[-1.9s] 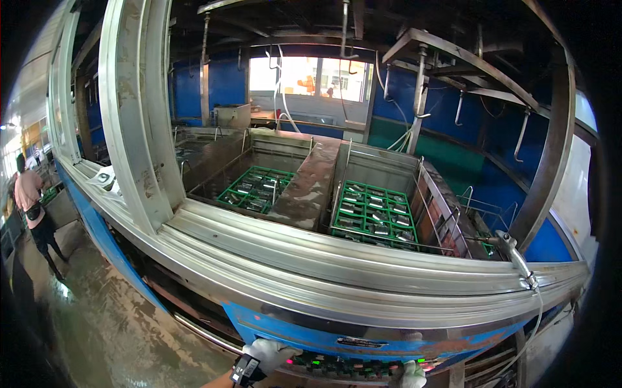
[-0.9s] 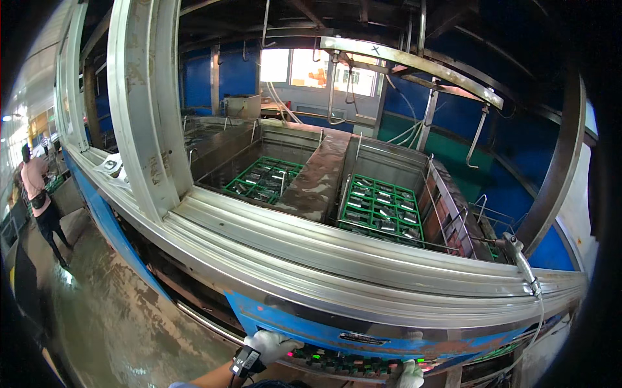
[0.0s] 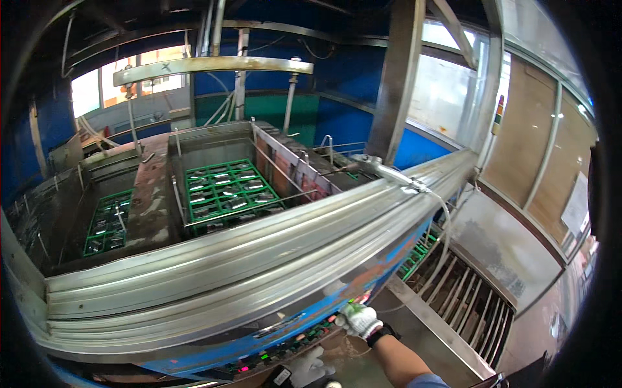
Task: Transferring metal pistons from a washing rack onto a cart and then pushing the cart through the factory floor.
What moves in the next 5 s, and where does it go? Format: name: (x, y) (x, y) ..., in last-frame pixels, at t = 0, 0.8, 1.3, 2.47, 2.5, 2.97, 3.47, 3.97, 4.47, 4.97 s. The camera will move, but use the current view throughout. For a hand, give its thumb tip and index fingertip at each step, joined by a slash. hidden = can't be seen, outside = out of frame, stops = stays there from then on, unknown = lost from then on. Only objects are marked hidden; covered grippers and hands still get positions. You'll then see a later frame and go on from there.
metal air blow gun with hose: (384, 170) (384, 170) (384, 170) (361, 166) (367, 165) (460, 279) outside outside outside outside
left hand: (326, 362)/(320, 345) (330, 313)/(330, 308) (326, 288)/(329, 289) (336, 294)/(335, 294) (333, 295)/(331, 294) (328, 294)/(336, 293) (289, 284)/(293, 288) (285, 271)/(287, 268) (286, 266)/(287, 263) (278, 266)/(279, 262)
right hand: (340, 309)/(338, 320) (417, 312)/(406, 314) (502, 351)/(495, 345) (377, 178)/(378, 166) (374, 175)/(375, 164) (453, 296)/(455, 270) outside outside outside outside

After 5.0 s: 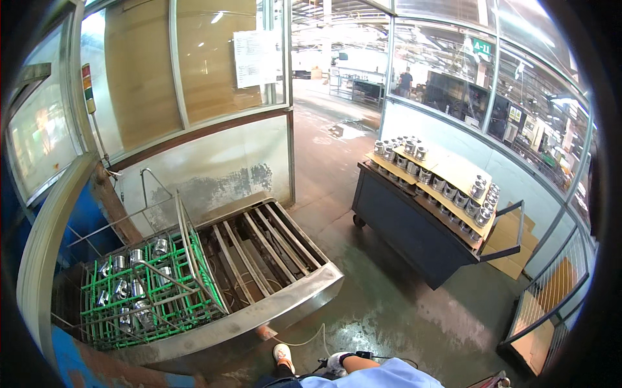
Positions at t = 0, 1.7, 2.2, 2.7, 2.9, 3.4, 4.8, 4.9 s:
metal air blow gun with hose: (324, 364) (312, 381) outside outside (248, 380) (170, 329) (159, 321) (149, 322)
right hand: (329, 374)/(332, 372) (316, 387)/outside outside outside outside/(254, 381) (180, 345)/(183, 339) (160, 324)/(167, 317) (157, 327)/(163, 323)

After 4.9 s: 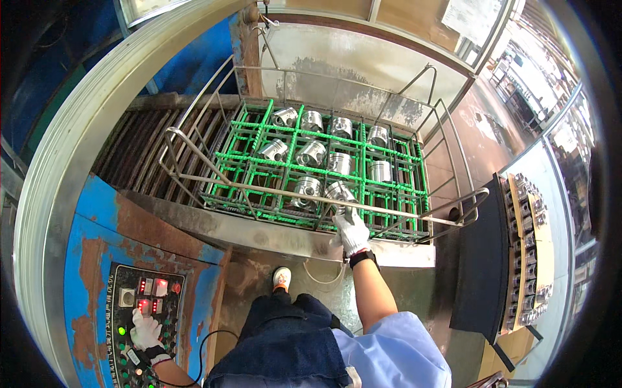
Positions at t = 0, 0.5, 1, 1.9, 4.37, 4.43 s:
metal air blow gun with hose: (344, 212) (334, 186) (348, 163) (417, 246) (356, 139) (378, 140)
left hand: (134, 306)/(145, 318) (128, 301)/(138, 311) (120, 305)/(132, 308) (168, 206)/(157, 191) (180, 149)/(175, 142) (179, 149)/(172, 144)
right hand: (339, 217)/(343, 215) (326, 197)/(331, 191) (333, 167)/(338, 165) (394, 252)/(399, 244) (350, 154)/(352, 153) (382, 155)/(384, 157)

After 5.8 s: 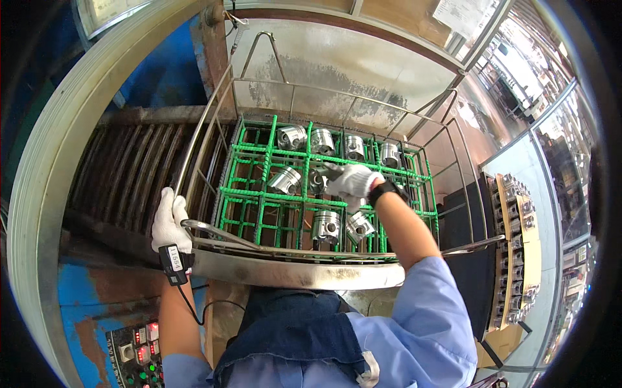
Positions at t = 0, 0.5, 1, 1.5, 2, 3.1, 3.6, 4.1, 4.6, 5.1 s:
metal air blow gun with hose: (330, 173) (376, 171) (319, 163) (356, 171) (306, 207) (386, 272) (369, 244) (348, 195) (381, 237) (373, 294)
left hand: (174, 204)/(164, 193) (176, 202)/(165, 192) (177, 201)/(169, 194) (183, 199)/(173, 190) (185, 198)/(176, 184) (164, 189)/(163, 180) (167, 192)/(165, 181) (164, 196)/(159, 182) (169, 193)/(162, 181) (221, 259)/(200, 242)
right hand: (335, 189)/(332, 183) (374, 170)/(378, 177) (316, 165)/(320, 165) (359, 174)/(356, 171) (320, 223)/(324, 219) (370, 275)/(376, 260) (362, 239)/(364, 228) (339, 206)/(341, 190) (370, 248)/(374, 233) (365, 297)/(368, 300)

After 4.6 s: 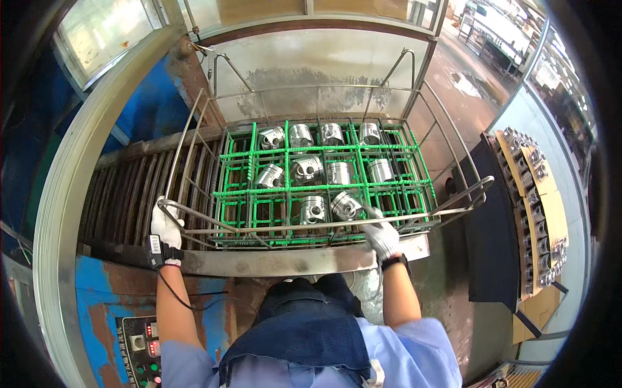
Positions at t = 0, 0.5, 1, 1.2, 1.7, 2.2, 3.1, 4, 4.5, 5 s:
metal air blow gun with hose: (371, 214) (377, 275) (253, 292) (104, 271) (34, 292) hidden hidden hidden hidden hidden
left hand: (171, 201)/(166, 193) (221, 253)/(203, 240) (263, 336)/(261, 336) (245, 341)/(241, 337) outside/(189, 386) unknown
right hand: (364, 229)/(369, 213) (371, 281)/(376, 284) (253, 289)/(249, 280) (135, 284)/(115, 272) unknown

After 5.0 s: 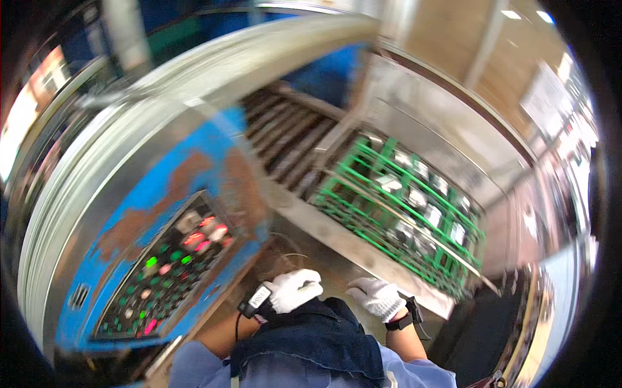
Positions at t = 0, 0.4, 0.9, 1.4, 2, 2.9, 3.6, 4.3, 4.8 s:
silver metal piston: (400, 233) (400, 233) (400, 233) (398, 240) (416, 222) (431, 215) (431, 215) (401, 224) (406, 216)
silver metal piston: (423, 243) (423, 243) (423, 243) (418, 253) (420, 249) (440, 242) (440, 242) (438, 240) (465, 230)
silver metal piston: (416, 198) (416, 198) (416, 198) (416, 198) (416, 198) (412, 203) (420, 188) (383, 196) (389, 190)
silver metal piston: (457, 233) (457, 233) (457, 233) (457, 233) (457, 233) (451, 243) (450, 235) (465, 229) (488, 219)
left hand: (321, 293)/(319, 284) (422, 250)/(424, 236) (402, 243)/(405, 234) (394, 252)/(407, 248) (416, 224)/(413, 223) (411, 202)/(408, 203) (429, 192)/(416, 198) (395, 223)/(386, 212) (402, 211)/(396, 206)
right hand: (351, 296)/(351, 289) (424, 319)/(425, 311) (459, 253)/(460, 241) (419, 251)/(418, 251) (422, 244)/(423, 245) (443, 247)/(443, 246) (452, 232)/(449, 236) (441, 234)/(449, 239) (469, 231)/(471, 225)

